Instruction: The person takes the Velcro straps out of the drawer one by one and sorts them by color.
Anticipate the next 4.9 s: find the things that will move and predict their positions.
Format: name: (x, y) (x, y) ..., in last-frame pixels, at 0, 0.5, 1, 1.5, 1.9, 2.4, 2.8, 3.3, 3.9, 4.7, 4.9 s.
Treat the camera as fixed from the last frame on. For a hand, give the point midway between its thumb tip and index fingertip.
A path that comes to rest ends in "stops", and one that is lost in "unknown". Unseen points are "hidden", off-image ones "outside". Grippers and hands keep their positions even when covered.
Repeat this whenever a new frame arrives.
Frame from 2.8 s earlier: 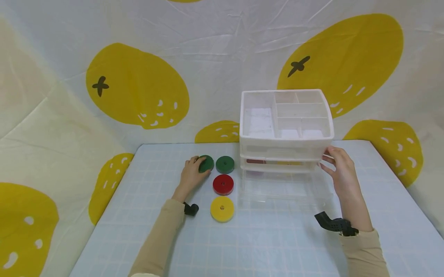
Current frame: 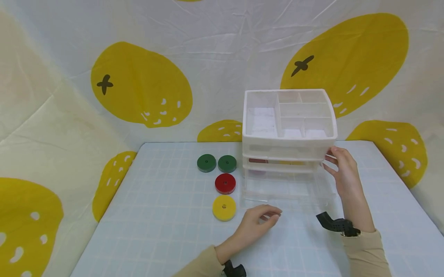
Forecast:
clear plastic drawer: (287, 192) (287, 192) (287, 191) (287, 189) (286, 185) (285, 179) (283, 174) (283, 169) (282, 166) stops
left hand: (281, 217) (289, 207) (290, 200) (290, 198) (290, 193) (288, 185) (287, 179) (286, 172) (285, 168) stops

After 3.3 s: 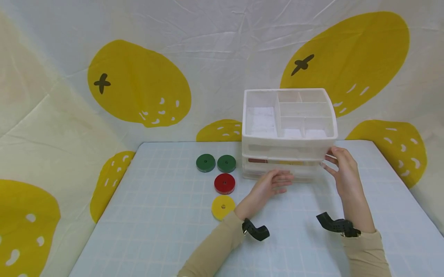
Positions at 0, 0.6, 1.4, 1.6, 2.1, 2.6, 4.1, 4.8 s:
left hand: (286, 172) (285, 168) (285, 167) (285, 168) (283, 177) (279, 180) (277, 177) (278, 187)

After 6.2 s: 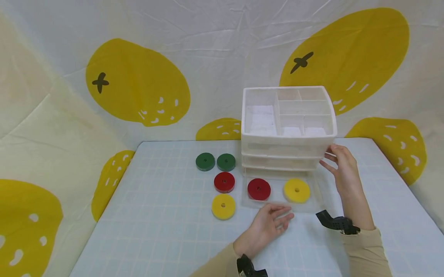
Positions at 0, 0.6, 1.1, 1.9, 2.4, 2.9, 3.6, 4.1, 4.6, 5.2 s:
red Velcro strap roll: (259, 189) (259, 189) (259, 189) (259, 189) (259, 189) (261, 193) (262, 193) (264, 188) (263, 183) (249, 180)
left hand: (283, 207) (281, 209) (283, 212) (280, 189) (274, 190) (267, 195) (265, 196) (269, 194) (268, 189) (255, 185)

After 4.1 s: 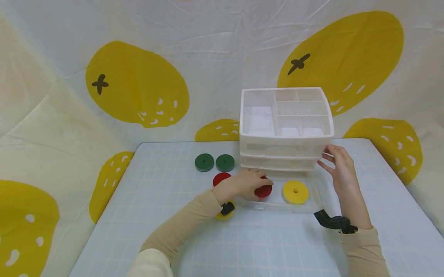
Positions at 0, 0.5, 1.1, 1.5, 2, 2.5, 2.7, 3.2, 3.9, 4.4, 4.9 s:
red Velcro strap roll: (261, 187) (260, 182) (248, 180) (236, 178) (218, 178) (205, 180) (201, 180) stops
left hand: (267, 195) (266, 189) (253, 185) (241, 184) (223, 182) (209, 183) (205, 182) (203, 184) (203, 184) (201, 183) (210, 182)

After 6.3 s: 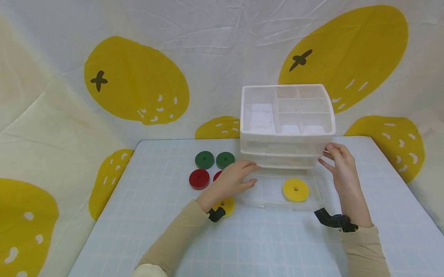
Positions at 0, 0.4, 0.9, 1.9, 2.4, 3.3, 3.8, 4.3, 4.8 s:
yellow Velcro strap roll: (296, 189) (296, 189) (296, 189) (296, 190) (298, 191) (296, 191) (291, 190) (288, 186) (282, 182)
left hand: (258, 177) (274, 178) (292, 182) (305, 194) (303, 197) (299, 198) (296, 195) (294, 192) (286, 189)

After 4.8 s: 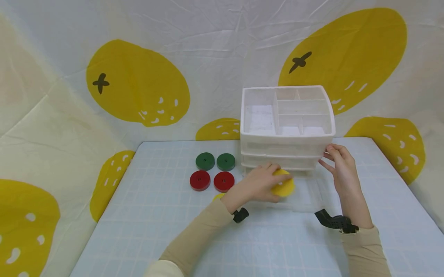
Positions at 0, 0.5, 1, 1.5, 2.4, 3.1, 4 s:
yellow Velcro strap roll: (282, 183) (267, 182) (249, 184) (231, 189) (203, 199) (197, 201) (196, 201)
left hand: (286, 190) (272, 187) (253, 188) (235, 191) (207, 200) (199, 202) (198, 203)

